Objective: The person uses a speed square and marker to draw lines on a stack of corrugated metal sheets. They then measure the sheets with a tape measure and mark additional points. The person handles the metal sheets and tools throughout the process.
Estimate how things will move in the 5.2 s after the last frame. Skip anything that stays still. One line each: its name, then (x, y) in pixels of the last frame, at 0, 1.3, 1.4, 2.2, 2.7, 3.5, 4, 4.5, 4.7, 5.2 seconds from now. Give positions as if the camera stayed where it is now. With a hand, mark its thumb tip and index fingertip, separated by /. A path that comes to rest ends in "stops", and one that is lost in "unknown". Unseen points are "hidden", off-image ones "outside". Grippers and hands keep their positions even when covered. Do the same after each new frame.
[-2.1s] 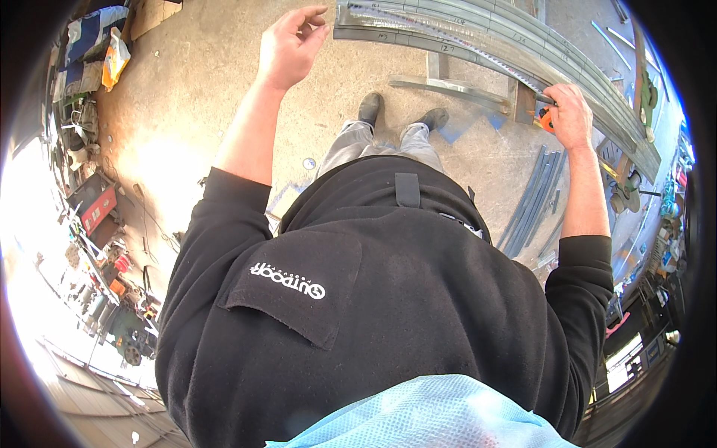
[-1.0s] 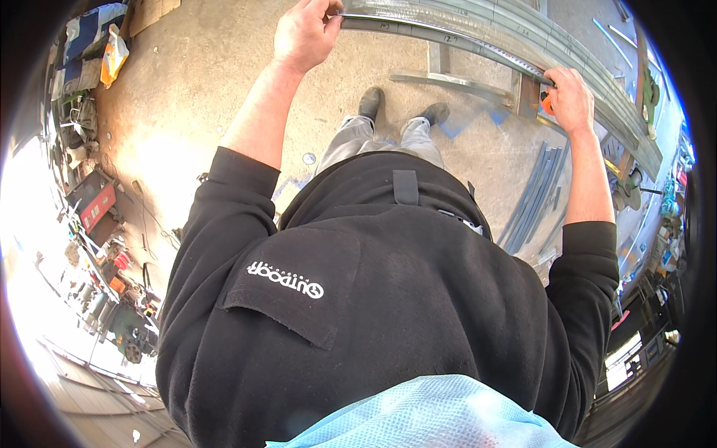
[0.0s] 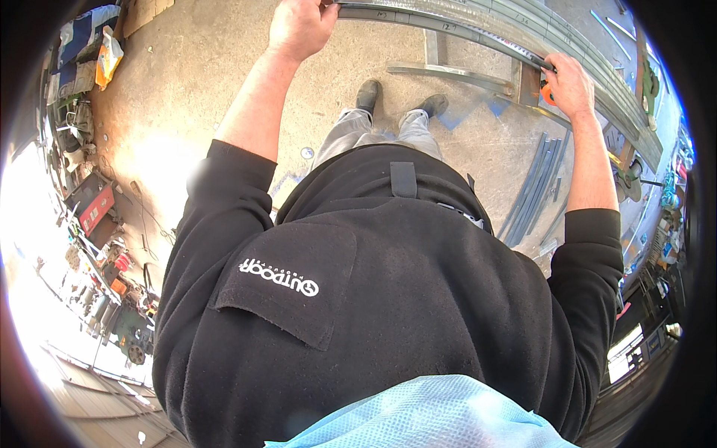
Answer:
orange tape measure: (548, 94) (543, 85) (543, 86) (542, 85) (543, 86) (543, 86) (543, 86) (547, 93) (538, 108) (483, 119)
black marker: (548, 67) (547, 68) (548, 69) (547, 68) (547, 69) (547, 68) (546, 68) (551, 80) (551, 95) (523, 95)
left hand: (333, 5)/outside (369, 8)/outside (371, 7)/outside (371, 9)/outside (372, 8)/outside (371, 8)/outside (370, 9)/outside (302, 27)/outside (324, 67)/(311, 45) (509, 107)/(498, 97)
right hand: (547, 68)/(548, 63) (546, 70)/(549, 64) (545, 70)/(549, 65) (545, 70)/(549, 65) (545, 70)/(549, 65) (544, 70)/(549, 64) (544, 69)/(548, 65) (552, 85)/(549, 73) (547, 98)/(546, 89) (516, 94)/(511, 90)

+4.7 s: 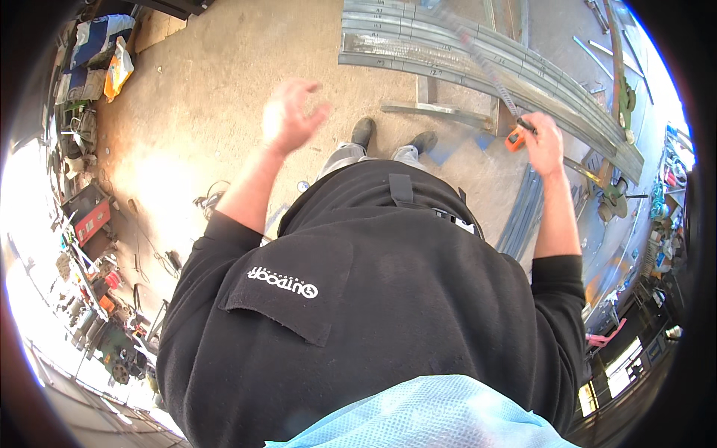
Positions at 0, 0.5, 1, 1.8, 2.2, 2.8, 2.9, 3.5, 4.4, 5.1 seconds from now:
orange tape measure: (515, 138) (463, 150) (495, 123) (540, 110) (540, 108) (542, 107) (542, 107) (538, 105) (546, 110) (546, 111)
black marker: (527, 125) (498, 128) (595, 189) (606, 156) (605, 149) (605, 147) (605, 147) (605, 148) (598, 142) (597, 141)
left hand: (328, 105)/(318, 85) (486, 139)/(477, 131) (486, 120)/(478, 121) (540, 113)/(537, 110) (535, 106)/(534, 102) (533, 103)/(534, 99) (533, 103)/(534, 99) (529, 105)/(531, 103) (526, 103)/(527, 100) (522, 103)/(524, 99)
right hand: (523, 128)/(523, 120) (492, 127)/(488, 124) (586, 173)/(588, 168) (600, 151)/(600, 148) (600, 146)/(600, 142) (600, 144)/(600, 142) (600, 144)/(600, 142) (600, 146)/(599, 143) (593, 144)/(598, 145) (593, 143)/(597, 143)

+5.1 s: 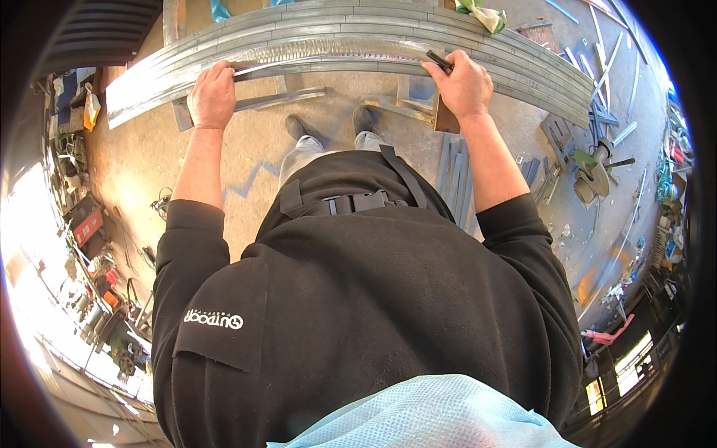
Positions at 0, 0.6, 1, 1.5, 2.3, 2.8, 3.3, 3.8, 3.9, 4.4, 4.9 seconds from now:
orange tape measure: (239, 71) (239, 75) (239, 75) (238, 76) (281, 126) (286, 107) (248, 111) (212, 104) (211, 102) stops
black marker: (439, 60) (442, 66) (442, 66) (441, 66) (385, 68) (275, 76) (230, 91) (209, 84) (210, 82) (211, 78) (215, 76)
left hand: (230, 77)/(232, 71) (230, 78)/(232, 75) (229, 80)/(232, 75) (228, 80)/(231, 75) (271, 109)/(276, 103) (267, 94)/(282, 88) (189, 121)/(191, 113) (171, 110)/(164, 98) (170, 107)/(162, 97) (173, 100)/(164, 90) (171, 102)/(148, 92)
right hand: (425, 65)/(448, 64) (428, 69)/(450, 70) (427, 70)/(450, 70) (427, 70)/(449, 71) (360, 79)/(359, 67) (262, 85)/(263, 84) (232, 90)/(229, 91) (211, 81)/(210, 81) (213, 79)/(209, 79) (209, 76)/(212, 73) (212, 74)/(215, 70)

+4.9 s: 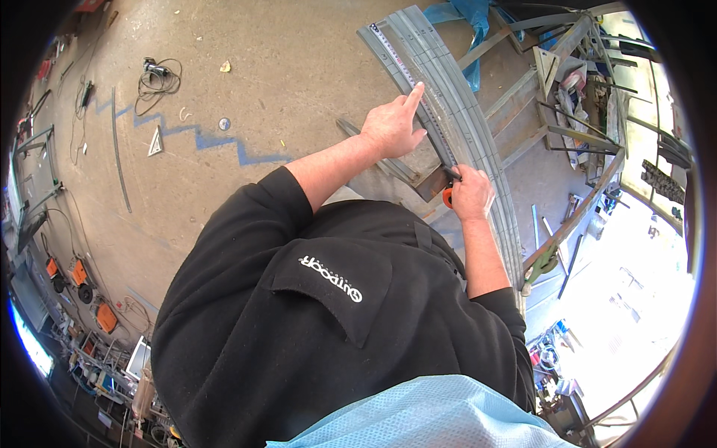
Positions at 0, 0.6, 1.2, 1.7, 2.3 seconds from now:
black marker: (453, 174) (453, 173) (454, 173) (482, 183) (461, 214)
left hand: (420, 134)/(418, 84) (418, 133)/(420, 84) (416, 132)/(420, 84) (427, 183)/(433, 151) (456, 203)/(452, 189)
right hand: (455, 172)/(457, 171) (456, 175)/(458, 173) (457, 176)/(458, 172) (467, 173)/(458, 173) (455, 208)/(446, 210)

